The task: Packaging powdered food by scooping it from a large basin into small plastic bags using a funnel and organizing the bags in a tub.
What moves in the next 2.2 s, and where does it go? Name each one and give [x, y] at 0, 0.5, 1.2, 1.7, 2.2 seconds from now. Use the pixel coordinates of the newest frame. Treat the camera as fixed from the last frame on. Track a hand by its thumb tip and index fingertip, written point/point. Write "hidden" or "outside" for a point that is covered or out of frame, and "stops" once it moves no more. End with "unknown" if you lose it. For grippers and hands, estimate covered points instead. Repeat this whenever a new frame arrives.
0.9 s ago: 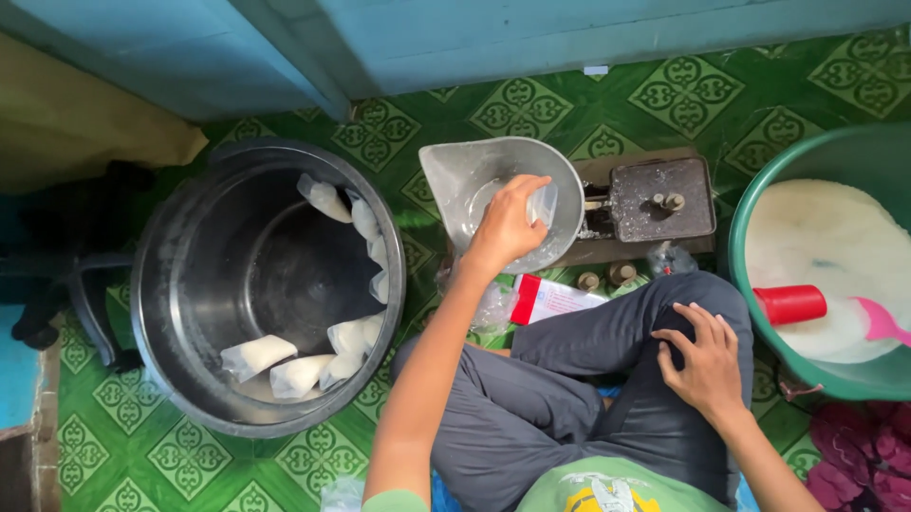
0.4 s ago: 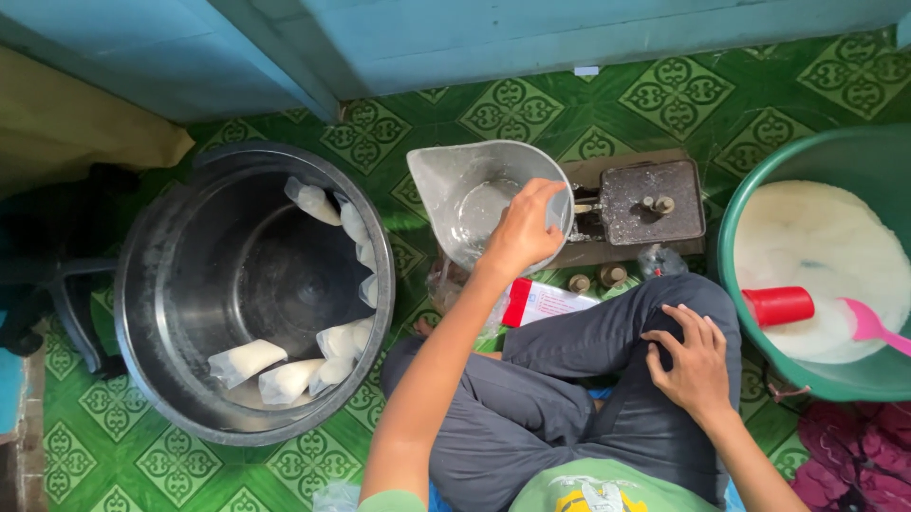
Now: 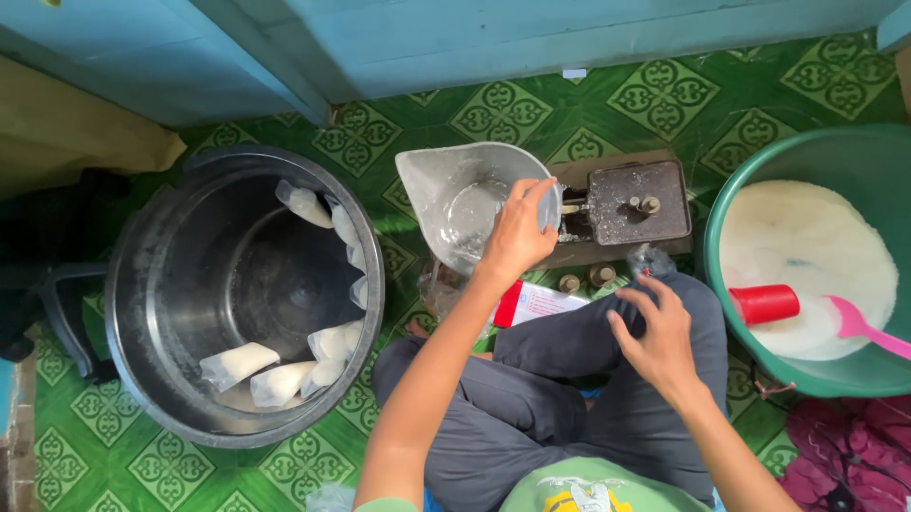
small clear plastic bag of white powder: [548, 208] [546, 207] [518, 229] [505, 218] [517, 221]
left hand: [546, 227]/[550, 182] [545, 217]/[533, 191] [502, 228]/[502, 203] [486, 221]/[499, 208] [506, 226]/[511, 201]
right hand: [614, 312]/[616, 291] [564, 201]/[575, 181] [525, 201]/[529, 199] [527, 206]/[523, 209] [531, 208]/[523, 210]

